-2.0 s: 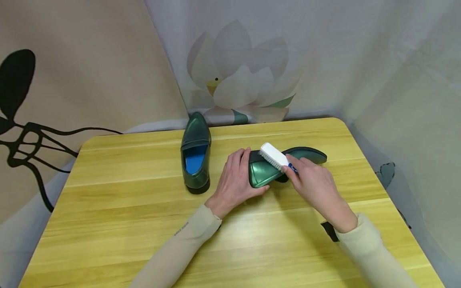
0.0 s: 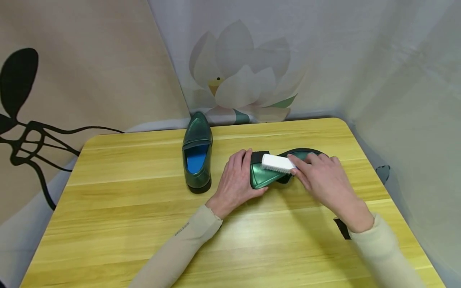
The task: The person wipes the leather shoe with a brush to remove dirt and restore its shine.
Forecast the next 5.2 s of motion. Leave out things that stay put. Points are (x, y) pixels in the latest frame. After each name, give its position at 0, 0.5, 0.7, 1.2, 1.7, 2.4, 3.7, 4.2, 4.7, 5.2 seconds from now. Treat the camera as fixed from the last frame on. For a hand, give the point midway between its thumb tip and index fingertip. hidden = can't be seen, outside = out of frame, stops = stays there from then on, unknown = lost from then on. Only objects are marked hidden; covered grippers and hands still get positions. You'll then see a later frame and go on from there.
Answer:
white brush with blue handle: (284, 165) (276, 160) (277, 159) (290, 157) (310, 151) (316, 155) (286, 166) (288, 165) (288, 167) (283, 168)
right hand: (286, 164) (278, 159) (278, 159) (293, 156) (311, 152) (319, 156) (289, 168) (288, 169) stops

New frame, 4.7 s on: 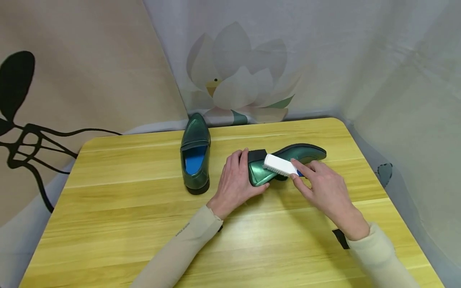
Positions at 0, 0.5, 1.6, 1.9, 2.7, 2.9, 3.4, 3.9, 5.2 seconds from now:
white brush with blue handle: (285, 167) (280, 169) (293, 159) (299, 157) (307, 153) (323, 154) (304, 154) (313, 154) (313, 153)
right hand: (286, 171) (283, 171) (296, 163) (302, 161) (310, 157) (325, 158) (309, 158) (315, 160) (315, 158)

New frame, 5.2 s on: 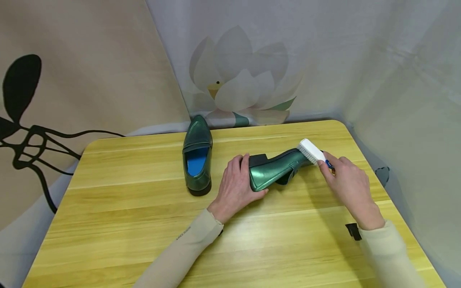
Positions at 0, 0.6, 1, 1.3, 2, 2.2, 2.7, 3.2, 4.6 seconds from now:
green leather loafer: (285, 164) (284, 162) (284, 162) (283, 164) (283, 165) (283, 163) (282, 162) (280, 159) (265, 152)
white brush with blue handle: (315, 154) (338, 157) (321, 152) (294, 158) (293, 159) (307, 154) (336, 154) (338, 149) (319, 148)
left hand: (254, 172) (253, 170) (252, 170) (252, 171) (253, 171) (252, 171) (251, 170) (248, 168) (244, 156)
right hand: (317, 159) (338, 160) (322, 158) (296, 163) (294, 164) (309, 159) (337, 158) (340, 153) (321, 152)

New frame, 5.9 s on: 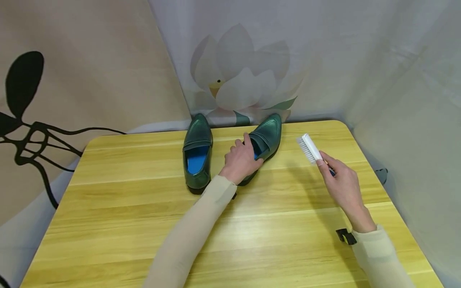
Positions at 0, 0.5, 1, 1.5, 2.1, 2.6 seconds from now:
green leather loafer: (259, 146) (236, 146) (234, 149) (232, 150) (228, 150) (227, 151)
white brush with blue handle: (313, 152) (306, 152) (309, 154) (306, 153) (301, 156) (294, 163)
left hand: (249, 146) (229, 146) (234, 162) (231, 178) (236, 169) (201, 155)
right hand: (314, 157) (308, 157) (310, 157) (307, 158) (301, 160) (298, 167)

